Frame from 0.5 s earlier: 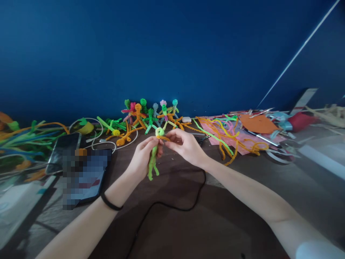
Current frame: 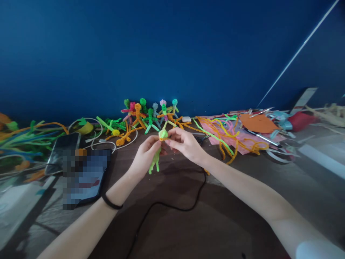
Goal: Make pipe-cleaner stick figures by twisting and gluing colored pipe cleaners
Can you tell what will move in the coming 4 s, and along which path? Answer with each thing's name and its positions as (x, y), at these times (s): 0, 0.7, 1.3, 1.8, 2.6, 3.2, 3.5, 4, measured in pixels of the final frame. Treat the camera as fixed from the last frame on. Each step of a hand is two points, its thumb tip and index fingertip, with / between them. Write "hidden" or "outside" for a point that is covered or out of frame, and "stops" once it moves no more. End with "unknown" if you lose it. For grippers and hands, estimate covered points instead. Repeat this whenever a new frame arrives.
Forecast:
green pipe-cleaner figure with orange strand: (160, 148) (162, 142) (159, 150) (161, 150) (161, 152) (164, 153) (162, 153) (161, 153)

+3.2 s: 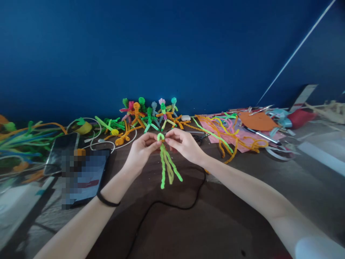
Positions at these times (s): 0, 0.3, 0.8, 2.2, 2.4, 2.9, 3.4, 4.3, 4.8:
green pipe-cleaner figure with orange strand: (163, 153) (161, 152) (160, 152) (160, 153) (161, 154) (161, 154) (151, 154) (145, 152) (149, 156)
black hot glue gun: hidden hidden hidden hidden hidden hidden (176, 134) (168, 125) (173, 126)
left hand: (164, 142)/(159, 140) (161, 141)/(159, 138) (162, 141)/(162, 137) (162, 139)/(159, 141) (162, 141)/(160, 140) (163, 144)/(162, 143) (154, 146)/(152, 144) (149, 143)/(146, 142) (154, 149)/(153, 148)
right hand: (165, 141)/(166, 141) (165, 139)/(166, 139) (164, 140)/(163, 140) (163, 142)/(163, 141) (163, 142)/(164, 140) (164, 143)/(165, 142) (180, 130)/(180, 133) (170, 135)/(174, 130) (175, 131)/(172, 134)

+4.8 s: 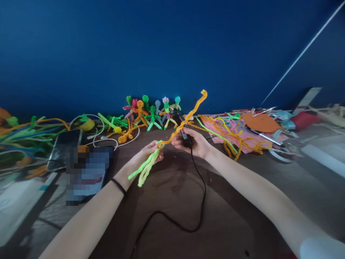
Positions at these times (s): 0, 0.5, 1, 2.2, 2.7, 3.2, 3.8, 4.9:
green pipe-cleaner figure with orange strand: (155, 154) (159, 157) (152, 147) (154, 148) stops
black hot glue gun: (180, 124) (179, 124) (177, 136) (174, 139) (174, 139) (174, 139) (175, 138) (182, 130)
left hand: (160, 148)/(159, 146) (164, 153)/(165, 148) (152, 141)/(152, 138) stops
right hand: (181, 130)/(179, 133) (179, 133)/(177, 133) (173, 150)/(171, 147) (169, 149)/(174, 153) (170, 148)/(175, 153) (170, 149)/(175, 153) (170, 149)/(174, 152) (180, 130)/(182, 142)

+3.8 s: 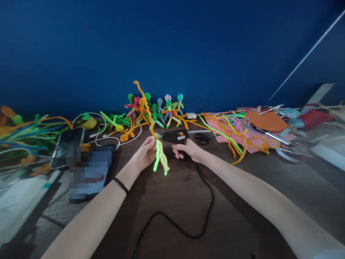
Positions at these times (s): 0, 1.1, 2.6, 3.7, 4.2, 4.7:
green pipe-cleaner figure with orange strand: (159, 147) (158, 147) (166, 153) (162, 153) stops
black hot glue gun: (178, 137) (185, 128) hidden (181, 135) stops
left hand: (157, 141)/(155, 139) (156, 141)/(155, 139) (166, 148)/(164, 146) (162, 143)/(161, 143) (163, 145)/(161, 143) (165, 147)/(164, 143)
right hand: (173, 147)/(177, 151) (183, 128)/(185, 141) (170, 140)/(170, 142) (168, 145)/(174, 144) (170, 145)/(171, 145) (171, 148)/(170, 144)

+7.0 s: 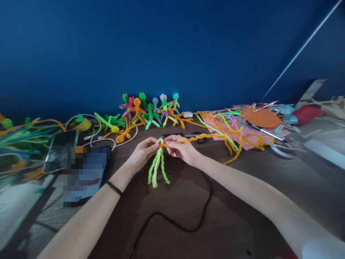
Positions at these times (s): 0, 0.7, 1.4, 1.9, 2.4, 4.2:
green pipe-cleaner figure with orange strand: (160, 153) (149, 145) (146, 143) (148, 146) stops
left hand: (161, 145)/(159, 145) (149, 138)/(148, 138) (146, 137)/(148, 137) (150, 139)/(151, 140) stops
right hand: (166, 143)/(165, 144) (172, 146)/(180, 137) (176, 146)/(174, 142) (173, 147)/(173, 149) (170, 147)/(177, 153) (172, 135)/(173, 142)

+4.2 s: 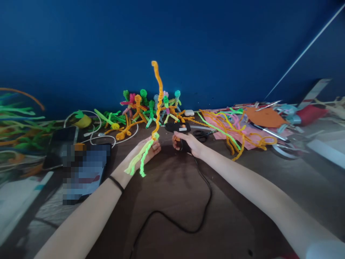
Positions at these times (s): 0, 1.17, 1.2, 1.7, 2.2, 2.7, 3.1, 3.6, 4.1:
green pipe-cleaner figure with orange strand: (150, 143) (155, 147) (155, 147) (158, 149) (158, 148) (159, 150) (160, 150) (164, 150) (163, 152)
black hot glue gun: (180, 129) (172, 139) (172, 139) hidden hidden hidden hidden hidden hidden
left hand: (153, 137)/(152, 139) (157, 140)/(157, 139) (158, 140)/(158, 140) (160, 141)/(160, 143) (159, 141)/(160, 141) (160, 142)/(162, 140) (162, 143)/(163, 139) (163, 143)/(159, 138) (163, 141)/(163, 142)
right hand: (174, 133)/(174, 140) (170, 139)/(175, 143) (168, 142)/(172, 143) (165, 141)/(171, 141) (165, 141)/(170, 143) (165, 142)/(168, 143) stops

